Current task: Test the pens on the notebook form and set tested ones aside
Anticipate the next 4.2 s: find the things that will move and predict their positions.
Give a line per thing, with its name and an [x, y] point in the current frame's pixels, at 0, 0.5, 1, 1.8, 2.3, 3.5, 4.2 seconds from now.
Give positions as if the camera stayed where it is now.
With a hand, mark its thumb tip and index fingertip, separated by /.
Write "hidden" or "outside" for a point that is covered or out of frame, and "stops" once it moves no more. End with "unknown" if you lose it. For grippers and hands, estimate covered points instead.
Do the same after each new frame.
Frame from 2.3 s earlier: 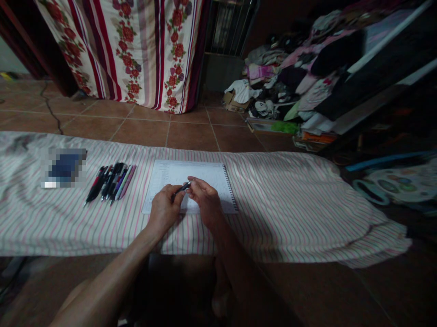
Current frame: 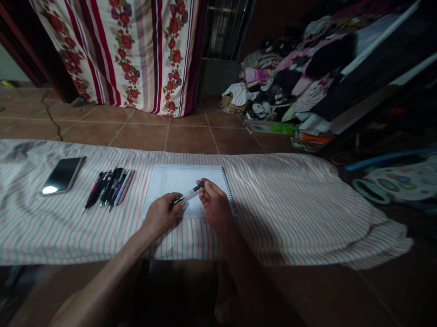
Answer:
left hand: [183, 202]/[183, 197] [183, 201]/[185, 206] [179, 200]/[182, 204] [174, 202]/[177, 200] [175, 201]/[178, 201] [175, 202]/[175, 200] [173, 204]/[174, 203]

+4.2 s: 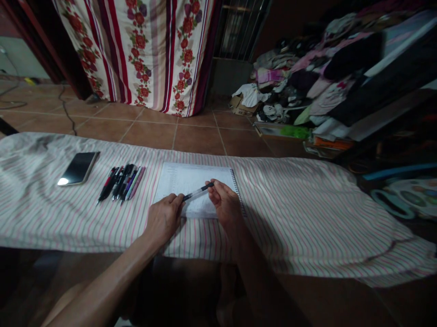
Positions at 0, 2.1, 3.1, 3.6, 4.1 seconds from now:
black and clear pen: [196, 193] [202, 189] [196, 184] [199, 179] [194, 179]
left hand: [183, 204]/[183, 202] [200, 200]/[201, 205] [195, 196]/[198, 200] [196, 194]/[197, 198] [191, 189]/[200, 190]

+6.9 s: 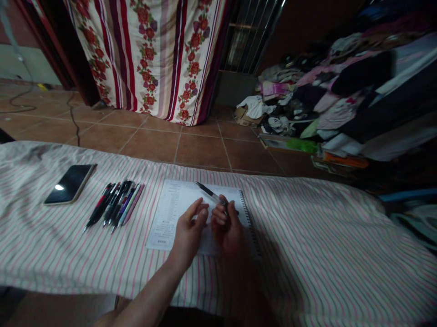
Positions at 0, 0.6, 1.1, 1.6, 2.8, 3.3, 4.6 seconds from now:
black and clear pen: [217, 199] [233, 201] [223, 208] [193, 177] stops
left hand: [209, 210]/[208, 201] [199, 216]/[207, 210] [186, 218]/[187, 204] stops
right hand: [232, 201]/[222, 197] [235, 195]/[234, 200] [224, 199]/[219, 199] [183, 174]/[187, 177] [181, 177]/[181, 179] stops

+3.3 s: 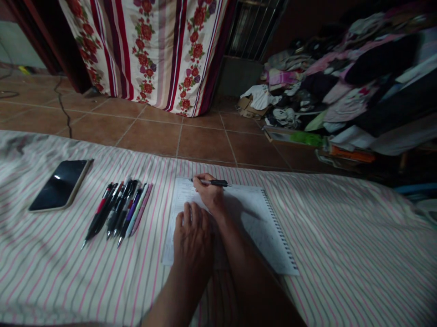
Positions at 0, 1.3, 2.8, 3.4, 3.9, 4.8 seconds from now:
black and clear pen: [208, 182] [214, 182] [339, 229] [325, 221] [324, 222] [326, 231]
left hand: [205, 228]/[203, 210] [206, 229]/[203, 211] [250, 264]/[247, 247] [250, 261]/[246, 245] [250, 262]/[247, 246] [226, 254]/[229, 247]
right hand: [196, 177]/[195, 179] [199, 177]/[199, 180] [341, 244]/[338, 243] [327, 232]/[325, 229] [328, 236]/[323, 230] [261, 232]/[251, 220]

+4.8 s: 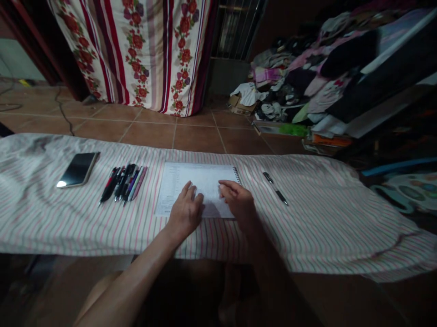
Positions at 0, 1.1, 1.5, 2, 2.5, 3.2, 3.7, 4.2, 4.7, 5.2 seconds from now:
purple pen with black grip: [131, 185] [131, 185] [131, 185] [131, 185] [131, 185] [131, 185] [131, 185] [134, 177] [152, 182] [159, 179]
pale green pen: [136, 183] [136, 183] [136, 183] [147, 185] [145, 180] stops
left hand: [200, 205]/[203, 201] [127, 184]/[132, 181] [130, 185]/[133, 181] [136, 183]/[136, 183] [139, 185]/[139, 183] [134, 184]/[132, 181] [132, 183]/[131, 184] [135, 178]/[131, 177] [152, 185]/[150, 186] [159, 181]/[158, 182]
right hand: [222, 186]/[219, 183] [191, 190]/[186, 188] [192, 190]/[187, 188] [193, 190]/[188, 188] [194, 190]/[189, 188] [194, 189]/[189, 187] stops

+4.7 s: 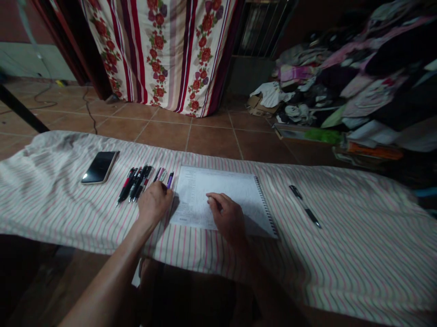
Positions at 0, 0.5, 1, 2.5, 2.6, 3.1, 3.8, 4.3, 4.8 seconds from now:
purple pen with black grip: [167, 187] [175, 184] [193, 185] [210, 191] [212, 191] [222, 192] [217, 196] stops
left hand: [168, 190]/[165, 190] [176, 186]/[174, 187] [195, 183]/[192, 181] [220, 193]/[218, 188] [222, 194]/[220, 188] [219, 193]/[217, 185] [223, 201]/[222, 193] [224, 202]/[223, 197] [221, 201]/[218, 197]
right hand: [212, 199]/[206, 197] [216, 199]/[209, 195] [217, 199]/[210, 196] [237, 188]/[231, 188] [238, 188]/[233, 188] [247, 189]/[243, 188] [240, 190]/[235, 193] [239, 191]/[236, 194] [239, 192]/[235, 189]

